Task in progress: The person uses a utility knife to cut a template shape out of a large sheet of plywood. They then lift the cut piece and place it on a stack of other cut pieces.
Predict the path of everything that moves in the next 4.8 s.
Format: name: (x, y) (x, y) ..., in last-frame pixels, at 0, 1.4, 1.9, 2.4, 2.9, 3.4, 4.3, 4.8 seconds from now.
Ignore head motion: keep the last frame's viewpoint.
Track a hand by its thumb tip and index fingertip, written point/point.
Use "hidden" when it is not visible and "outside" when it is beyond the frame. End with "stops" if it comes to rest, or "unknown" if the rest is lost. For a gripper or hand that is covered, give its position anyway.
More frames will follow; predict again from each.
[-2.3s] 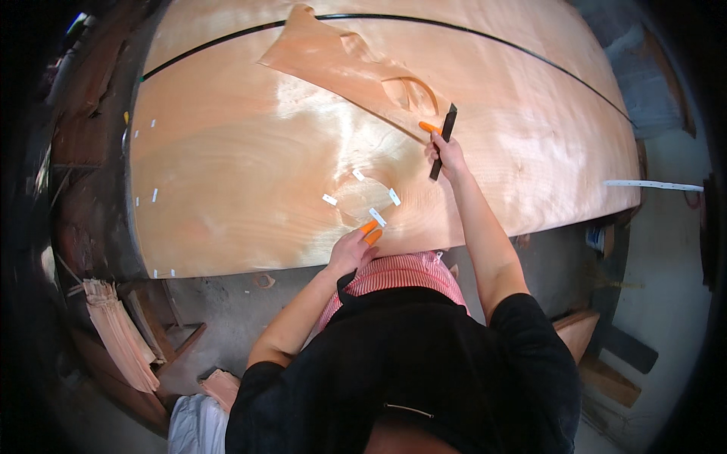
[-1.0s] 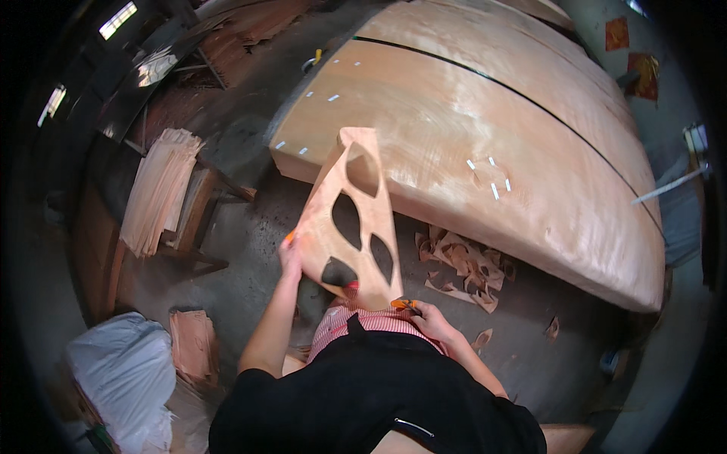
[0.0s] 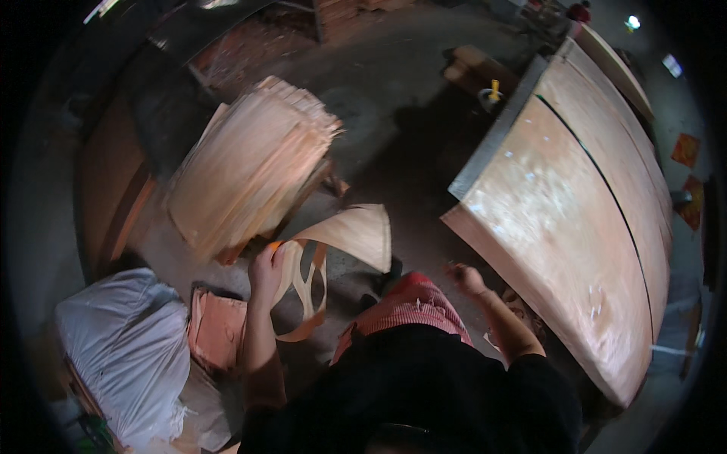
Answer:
black utility knife: (454, 269) (498, 187) (487, 166) (519, 158) (546, 142) (565, 129) (529, 126) (545, 134)
long black rod with green end: (619, 210) (619, 210) (619, 210) (598, 132) (575, 99) (533, 106) (525, 102) (515, 114)
large veneer sheet with taped patch: (579, 244) (579, 244) (579, 244) (579, 244) (573, 223) (569, 254) (574, 257) (573, 275)
left hand: (282, 247)/(280, 244) (390, 47)/(392, 47) (493, 77)/(496, 80) (538, 114)/(543, 115) (502, 65)/(501, 70) (490, 73)/(484, 74) (516, 94)/(517, 101) (486, 85)/(492, 94)
right hand: (453, 273)/(450, 274) (495, 183)/(500, 179) (484, 165)/(498, 167) (519, 156)/(521, 163) (543, 87)/(543, 89) (563, 127)/(560, 129) (527, 118)/(530, 128) (539, 122)/(532, 123)

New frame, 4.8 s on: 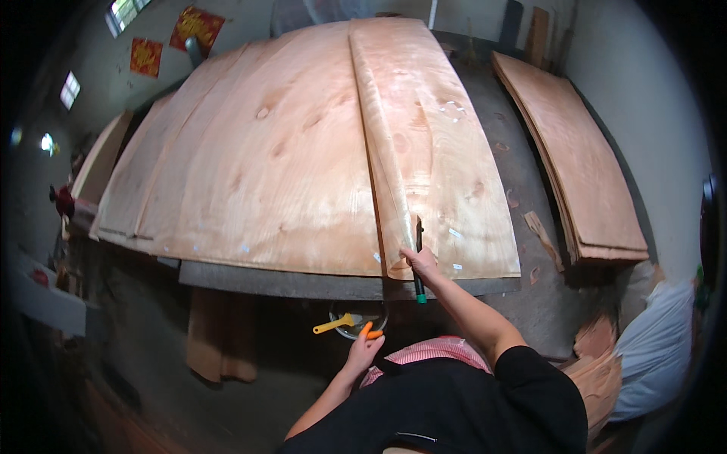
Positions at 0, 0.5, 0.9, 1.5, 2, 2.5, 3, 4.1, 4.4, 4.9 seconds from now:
black utility knife: (419, 236) (541, 235) (614, 257) (648, 241) (661, 244) (660, 236) (657, 233) (640, 240) (633, 246) (632, 245)
long black rod with green end: (419, 284) (517, 277) (602, 297) (645, 269) (659, 268) (660, 257) (659, 250) (643, 253) (636, 259) (636, 258)
large veneer sheet with taped patch: (426, 142) (456, 152) (529, 165) (570, 166) (598, 176) (605, 176) (607, 176) (585, 198) (580, 198) (577, 202)
left hand: (381, 340)/(370, 325) (450, 304)/(439, 295) (517, 279)/(512, 285) (537, 252)/(537, 267) (568, 245)/(566, 248) (589, 235)/(587, 236) (599, 229)/(598, 232) (574, 244)/(572, 247) (570, 252)/(569, 254) (570, 253)/(571, 257)
right hand: (402, 250)/(405, 258) (528, 241)/(530, 248) (606, 261)/(608, 265) (642, 245)/(644, 248) (657, 247)/(656, 246) (656, 239)/(657, 240) (654, 237)/(655, 240) (637, 241)/(639, 241) (631, 248)/(632, 249) (631, 248)/(633, 248)

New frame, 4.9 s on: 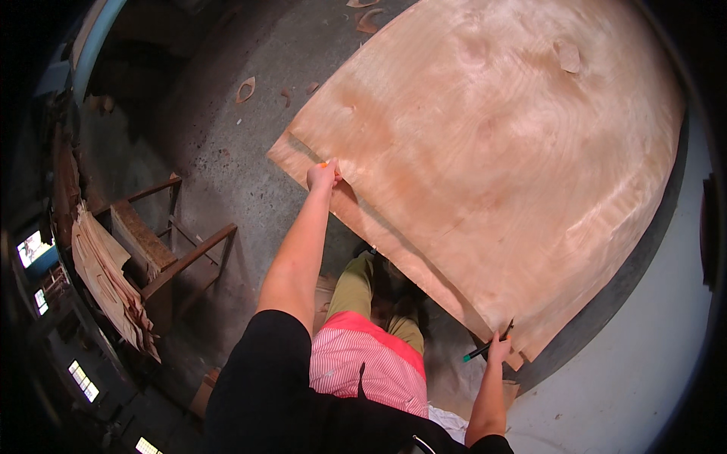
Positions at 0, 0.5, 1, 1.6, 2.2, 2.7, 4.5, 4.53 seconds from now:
black utility knife: (505, 331) (504, 328) (496, 318) hidden hidden hidden hidden hidden
long black rod with green end: (477, 352) (476, 347) (491, 340) (522, 371) (587, 384) (623, 348) hidden hidden
large veneer sheet with taped patch: (500, 131) (494, 139) (471, 197) (496, 181) (542, 183) hidden hidden hidden
left hand: (335, 160)/(334, 169) (335, 158)/(334, 168) (361, 200)/(366, 208) (380, 187)/(375, 197) (375, 189)/(366, 196) (421, 285)/(421, 264) (136, 90)/(146, 88) (135, 81)/(145, 79)
right hand: (498, 331)/(501, 336) (495, 327)/(500, 332) (488, 318)/(494, 324) (464, 354)/(462, 357) (456, 417)/(452, 422) (423, 387)/(425, 387) (185, 64)/(192, 70) (183, 52)/(190, 57)

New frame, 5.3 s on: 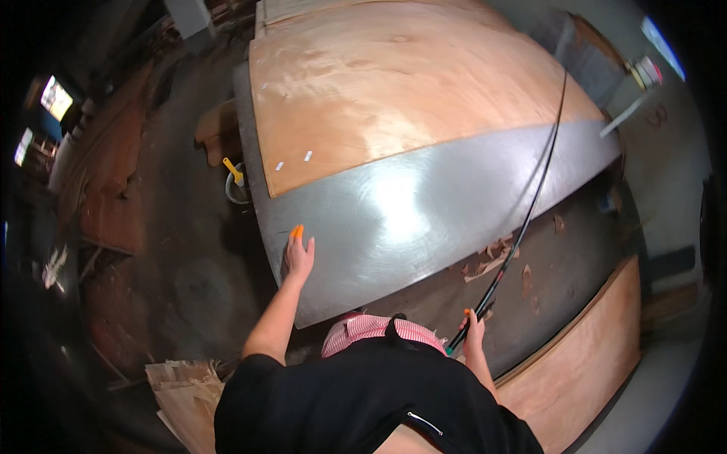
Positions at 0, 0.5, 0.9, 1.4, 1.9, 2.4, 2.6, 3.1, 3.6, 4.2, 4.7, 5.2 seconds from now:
black utility knife: (482, 314) (483, 312) (481, 314) (482, 313) (458, 306) (432, 298) (445, 320) (492, 309) (526, 240) (542, 221) (569, 162) (575, 192)
long black rod with green end: (532, 210) (527, 192) (526, 187) (530, 189) (531, 226) (473, 164) (456, 144) (450, 105) stops
large veneer sheet with knot hole: (398, 85) (380, 84) (386, 93) (396, 104) (420, 149) (422, 136) (422, 136) (422, 136) (422, 136) (479, 115) (495, 115) (502, 133)
left hand: (313, 238)/(301, 226) (302, 186)/(285, 173) (268, 153)/(270, 159) (280, 186)/(284, 187) (346, 308)/(338, 320) (362, 242)/(359, 247) (329, 225)/(320, 213) (450, 300)/(449, 295) (495, 266)/(492, 268) (488, 207)/(495, 213) (480, 209)/(481, 209) (474, 248)/(470, 246)
right hand: (471, 311)/(468, 313) (470, 315)/(468, 316) (466, 315)/(467, 317) (468, 314)/(468, 316) (470, 314)/(466, 315) (427, 302)/(432, 292) (441, 323)/(449, 318) (491, 320)/(496, 308) (527, 251)/(528, 241) (542, 218)/(541, 219) (566, 152)/(564, 157) (571, 186)/(568, 188)

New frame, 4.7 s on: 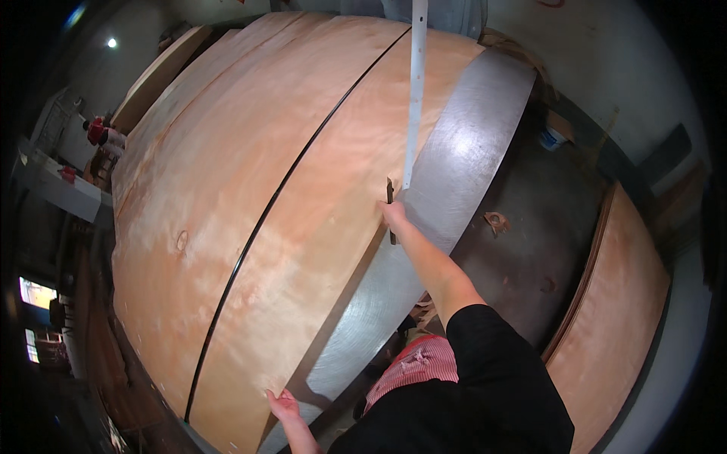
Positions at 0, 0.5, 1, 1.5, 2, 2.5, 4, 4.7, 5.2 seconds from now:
black utility knife: (391, 210) (421, 250) (440, 278) (385, 274) (281, 246) (259, 261) (296, 314) hidden hidden
long black rod with green end: (273, 202) (273, 202) (273, 202) (273, 202) (273, 202) (254, 276) (146, 244) stops
large veneer sheet with knot hole: (278, 216) (296, 231) (275, 242) (246, 251) (189, 278) stops
left hand: (264, 391)/(271, 385) (282, 419)/(286, 412) (301, 432)/(311, 427) (274, 384)/(286, 384) (213, 314)/(220, 312) (198, 328)/(215, 325) (191, 322)/(199, 316) (276, 446)/(282, 442) outside
right hand: (376, 202)/(379, 209) (408, 249)/(408, 251) (425, 265)/(427, 271) (380, 282)/(377, 283) (285, 242)/(280, 244) (261, 258)/(258, 262) (298, 320)/(299, 310) (328, 381)/(326, 375) (273, 406)/(278, 401)

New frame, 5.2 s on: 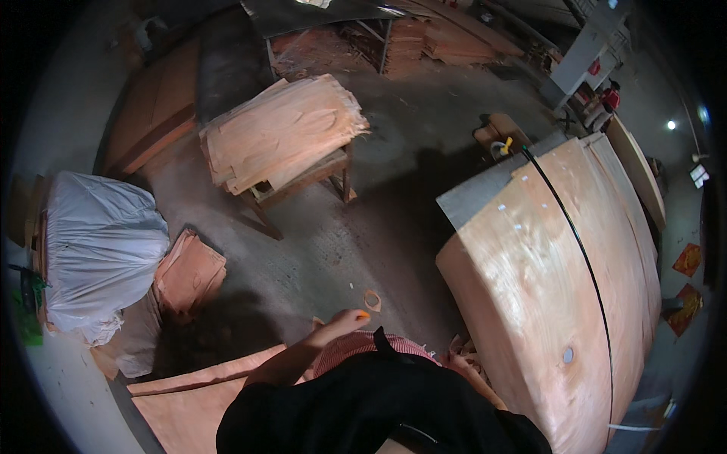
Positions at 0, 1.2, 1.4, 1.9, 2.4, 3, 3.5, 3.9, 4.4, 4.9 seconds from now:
veneer scrap with leaf-shaped cutouts: (291, 136) (291, 136) (283, 129) (281, 124) (320, 170) (401, 237) (540, 235) (621, 274) (571, 331) (563, 327)
black utility knife: hidden (383, 209) (375, 220) (351, 252) (353, 286) (353, 380) (378, 408) (406, 433) outside (530, 430)
left hand: (367, 320)/(367, 317) (275, 123)/(269, 116) (277, 113)/(271, 102) (276, 114)/(275, 108) (306, 189)/(308, 185) (384, 233)/(385, 226) (554, 220)/(560, 221) (601, 293)/(608, 299) (562, 345)/(567, 347) (555, 340)/(562, 329)
right hand: (445, 352)/(444, 352) (378, 207)/(379, 210) (380, 232)/(378, 236) (346, 251)/(346, 253) (347, 282)/(347, 281) (349, 374)/(349, 372) (376, 406)/(377, 403) (407, 427)/(406, 424) outside/(479, 453) (531, 426)/(529, 424)

